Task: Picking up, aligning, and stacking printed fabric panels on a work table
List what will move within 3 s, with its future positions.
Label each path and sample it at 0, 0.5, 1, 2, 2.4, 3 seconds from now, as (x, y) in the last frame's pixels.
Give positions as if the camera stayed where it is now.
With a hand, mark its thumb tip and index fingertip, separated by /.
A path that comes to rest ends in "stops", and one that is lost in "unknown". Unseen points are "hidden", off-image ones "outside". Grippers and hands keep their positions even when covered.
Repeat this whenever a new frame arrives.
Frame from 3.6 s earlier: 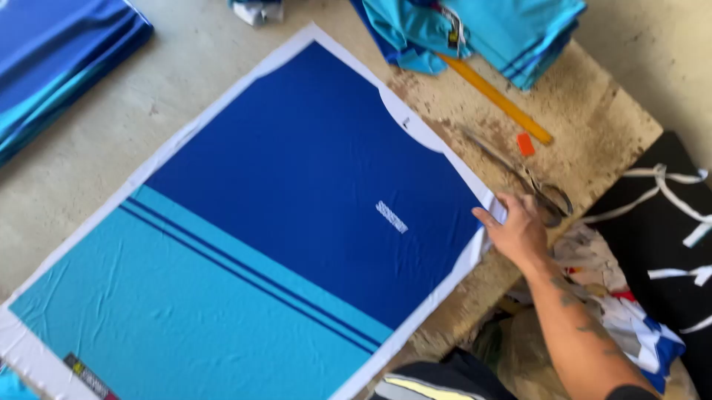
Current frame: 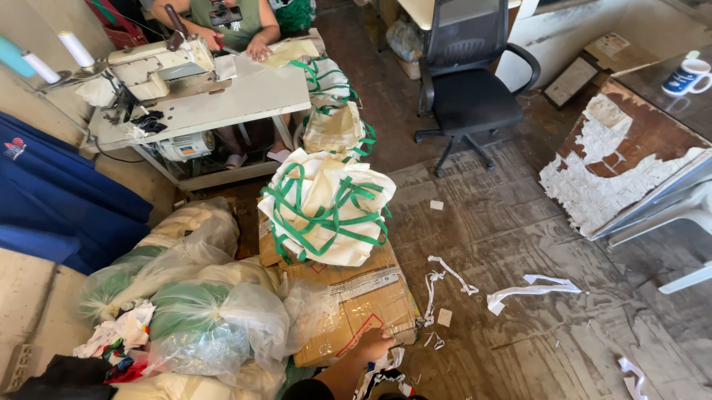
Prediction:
left hand: (397, 338)/(385, 346) (382, 382)/(373, 382) (424, 384)/(414, 389) outside outside outside

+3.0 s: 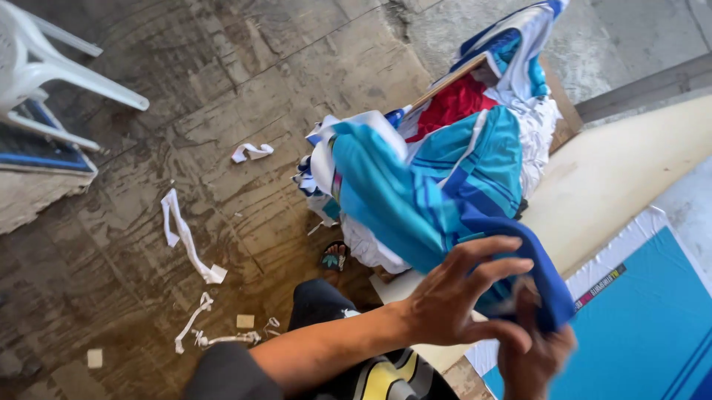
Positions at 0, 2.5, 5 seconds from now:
blue and turquoise fabric panel printed PRESIDENT: (439, 217) outside outside
left hand: (517, 335)/(518, 264) outside (475, 327)/(478, 323)

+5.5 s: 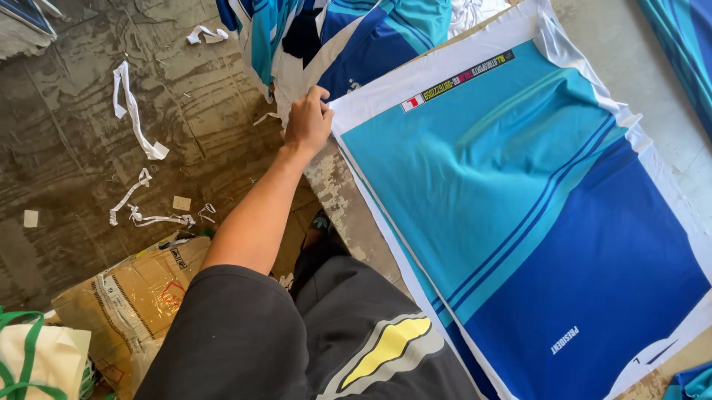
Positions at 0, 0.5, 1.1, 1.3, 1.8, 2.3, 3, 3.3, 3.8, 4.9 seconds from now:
blue and turquoise fabric panel printed PRESIDENT: (534, 211) (521, 236) (484, 223) (475, 226) (494, 213) (486, 210) (507, 229) (509, 237) (540, 262) (545, 273)
left hand: (326, 110)/(326, 96) (319, 113)/(324, 104) (308, 96)/(305, 85) (311, 98)/(305, 88) (338, 114)/(336, 96) (354, 136)/(353, 106) (599, 216)/(609, 212) (696, 309)/(694, 306) outside outside/(711, 340)

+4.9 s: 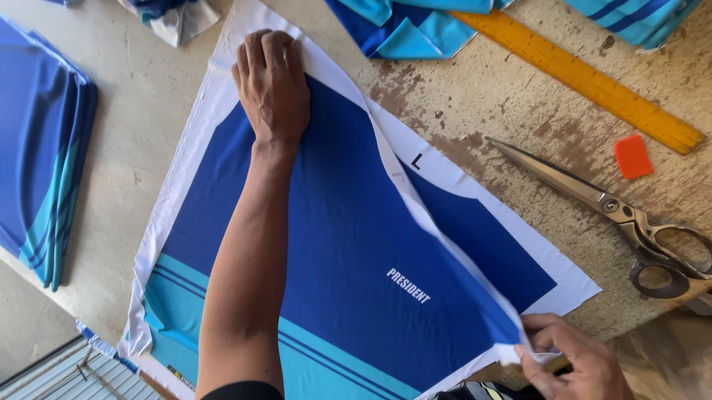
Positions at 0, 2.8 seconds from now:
left hand: (291, 42)/(287, 47) (353, 351)/(329, 351)
right hand: (516, 363)/(530, 365) (276, 183)/(233, 141)

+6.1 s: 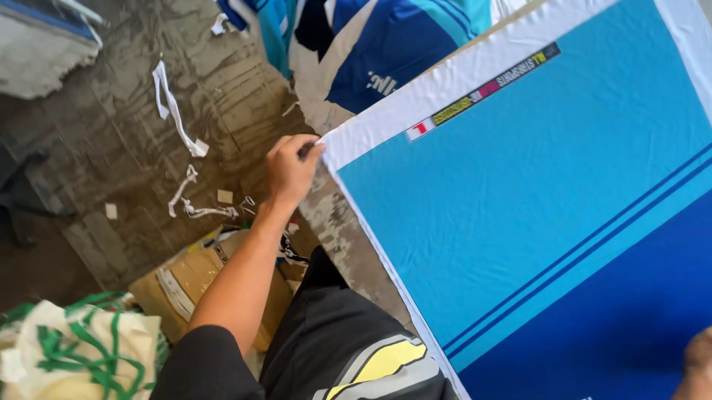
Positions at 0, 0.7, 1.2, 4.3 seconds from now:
blue and turquoise fabric panel printed PRESIDENT: (567, 244) (565, 250) (567, 252) (526, 237)
blue and turquoise fabric panel with white back: (267, 28) hidden hidden outside
left hand: (323, 147)/(316, 140) (334, 131)/(332, 139) (334, 152)/(333, 126) outside

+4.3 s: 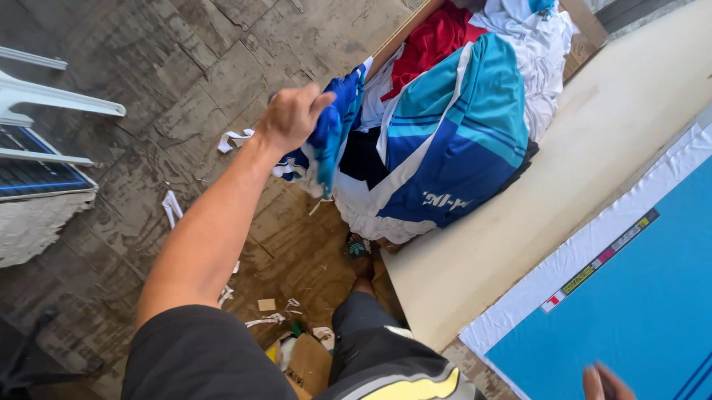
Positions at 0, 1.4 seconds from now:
blue and turquoise fabric panel with white back: (332, 124) outside
left hand: (334, 97)/(315, 111) outside
right hand: (576, 343)/(593, 346) outside

